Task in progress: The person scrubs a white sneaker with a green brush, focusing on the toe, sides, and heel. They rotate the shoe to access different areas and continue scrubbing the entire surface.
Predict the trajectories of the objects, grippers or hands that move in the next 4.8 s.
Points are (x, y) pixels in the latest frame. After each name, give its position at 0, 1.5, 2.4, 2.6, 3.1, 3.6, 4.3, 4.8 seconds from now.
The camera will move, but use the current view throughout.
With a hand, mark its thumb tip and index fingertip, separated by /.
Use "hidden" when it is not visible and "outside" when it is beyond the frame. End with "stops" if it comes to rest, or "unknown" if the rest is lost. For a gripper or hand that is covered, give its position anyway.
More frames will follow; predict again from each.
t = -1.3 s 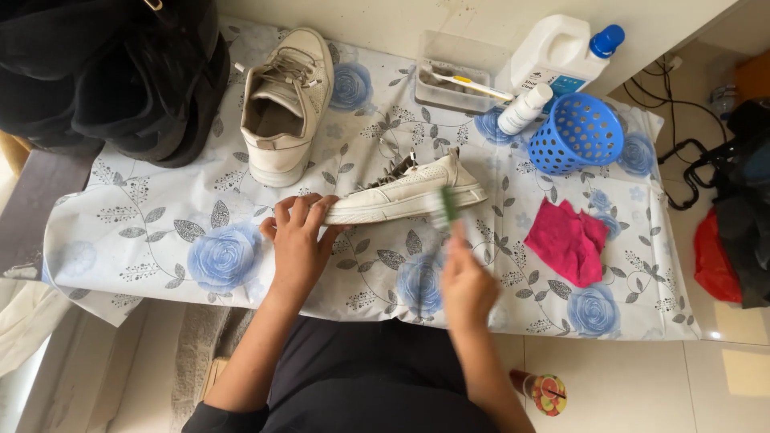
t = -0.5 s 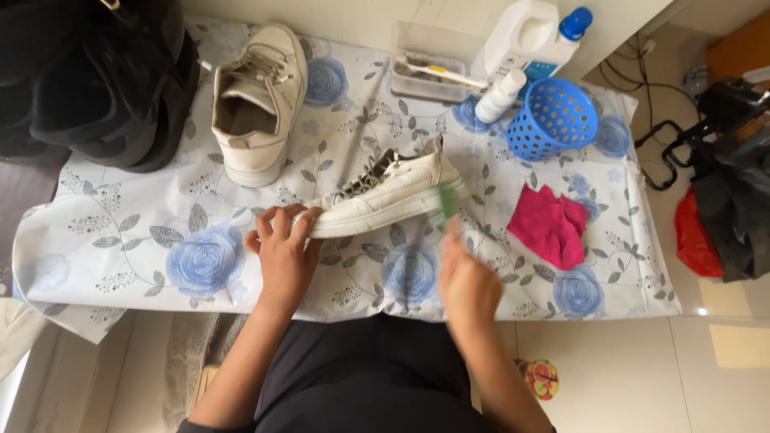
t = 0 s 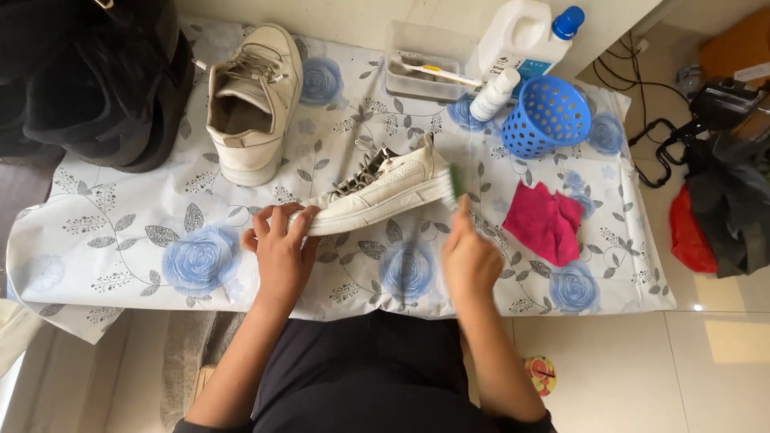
white sneaker: (379, 192) (373, 190) (364, 190) (368, 188) (379, 200) (382, 202) (367, 218) (369, 220)
green scrubbing brush: (456, 192) (458, 189) (435, 175) (385, 200) (467, 176) (372, 231) (396, 243) (317, 223)
left hand: (312, 231)/(313, 212) (307, 230)/(303, 205) (295, 231)/(291, 215) (296, 231)/(293, 214) (292, 238)/(300, 228) (286, 238)/(300, 230) (265, 232)/(289, 212) (311, 249)/(279, 203)
right hand: (457, 221)/(464, 200) (461, 212)/(464, 195) (437, 216)/(435, 202) (394, 235)/(391, 219) (469, 200)/(471, 180) (383, 273)/(376, 241) (412, 272)/(407, 245) (332, 253)/(326, 224)

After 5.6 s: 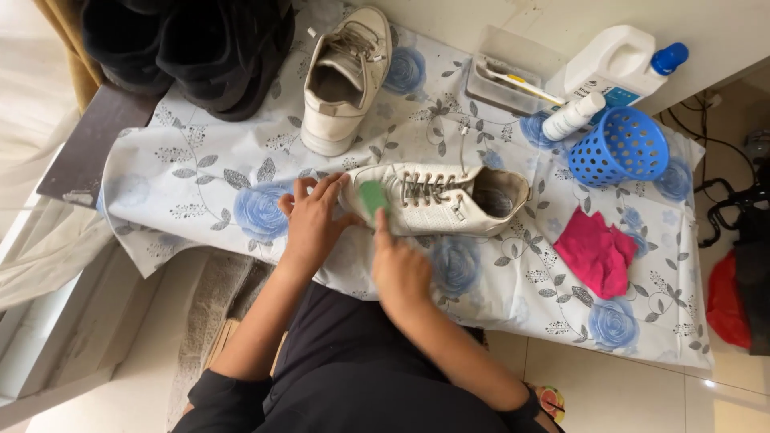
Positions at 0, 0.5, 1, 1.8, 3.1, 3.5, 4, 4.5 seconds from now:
white sneaker: (433, 200) (436, 198) (438, 195) (436, 198) (522, 116) (505, 107) (486, 93) (411, 135)
green scrubbing brush: (375, 202) (384, 189) (365, 205) (544, 233) (610, 195) (584, 155) (501, 166) (448, 175)
left hand: (357, 220)/(343, 180) (356, 219)/(344, 182) (356, 216)/(346, 182) (492, 262)/(514, 209) (522, 59)/(514, 94) (506, 56)/(484, 93) (479, 177)/(503, 102) (433, 189)/(411, 117)
right hand: (380, 238)/(381, 209) (386, 227)/(390, 194) (373, 255)/(372, 212) (541, 258)/(548, 240) (603, 232)/(615, 205) (588, 199)/(597, 170) (535, 200)/(525, 165) (463, 201)/(456, 174)

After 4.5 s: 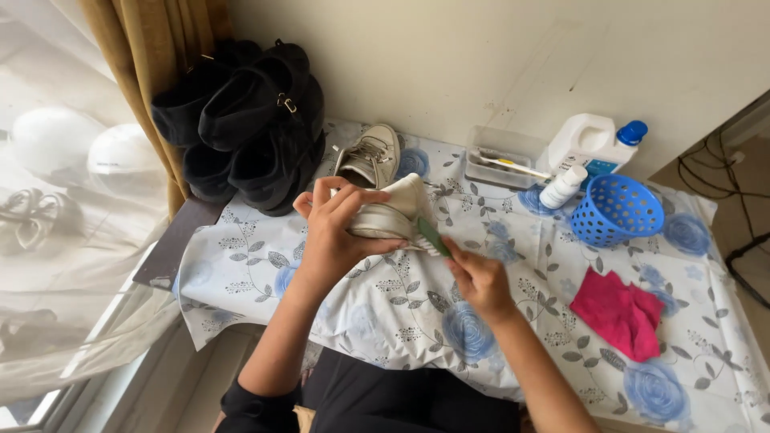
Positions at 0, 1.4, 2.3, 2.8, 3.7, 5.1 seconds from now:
white sneaker: (389, 212) (445, 236) (440, 242) (444, 258) (438, 256) (442, 262)
green scrubbing brush: (434, 241) (546, 229) (503, 148) (467, 216) (442, 258) (455, 228)
left hand: (409, 248)/(387, 200) (437, 294)/(425, 255) (432, 298)/(417, 294) (421, 278)/(425, 259) (417, 275)/(421, 277) (417, 281)/(425, 278)
right hand: (450, 261)/(440, 240) (551, 247)/(555, 232) (514, 155)/(508, 151) (487, 238)/(475, 223) (452, 292)/(446, 266) (468, 254)/(462, 231)

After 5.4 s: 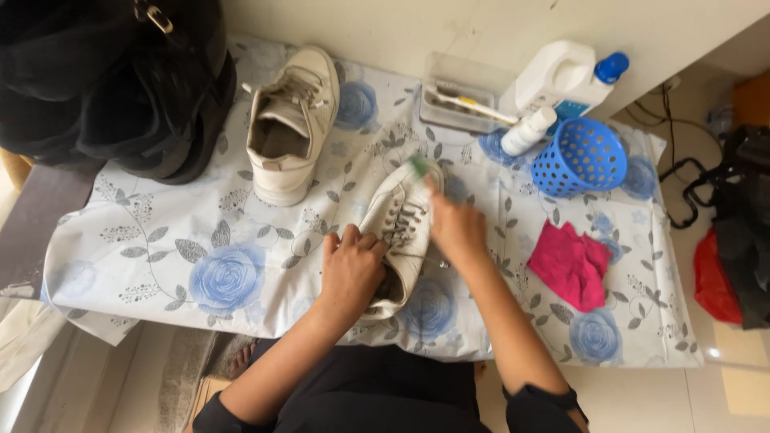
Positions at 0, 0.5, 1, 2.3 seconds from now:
green scrubbing brush: (422, 173) (420, 224) (480, 226) (402, 231)
left hand: (373, 260)/(380, 252) (378, 265)/(382, 252) (394, 243)/(396, 245) (368, 245)/(368, 246)
right hand: (434, 208)/(423, 185) (432, 266)/(420, 236) (492, 260)/(493, 231) (428, 264)/(416, 246)

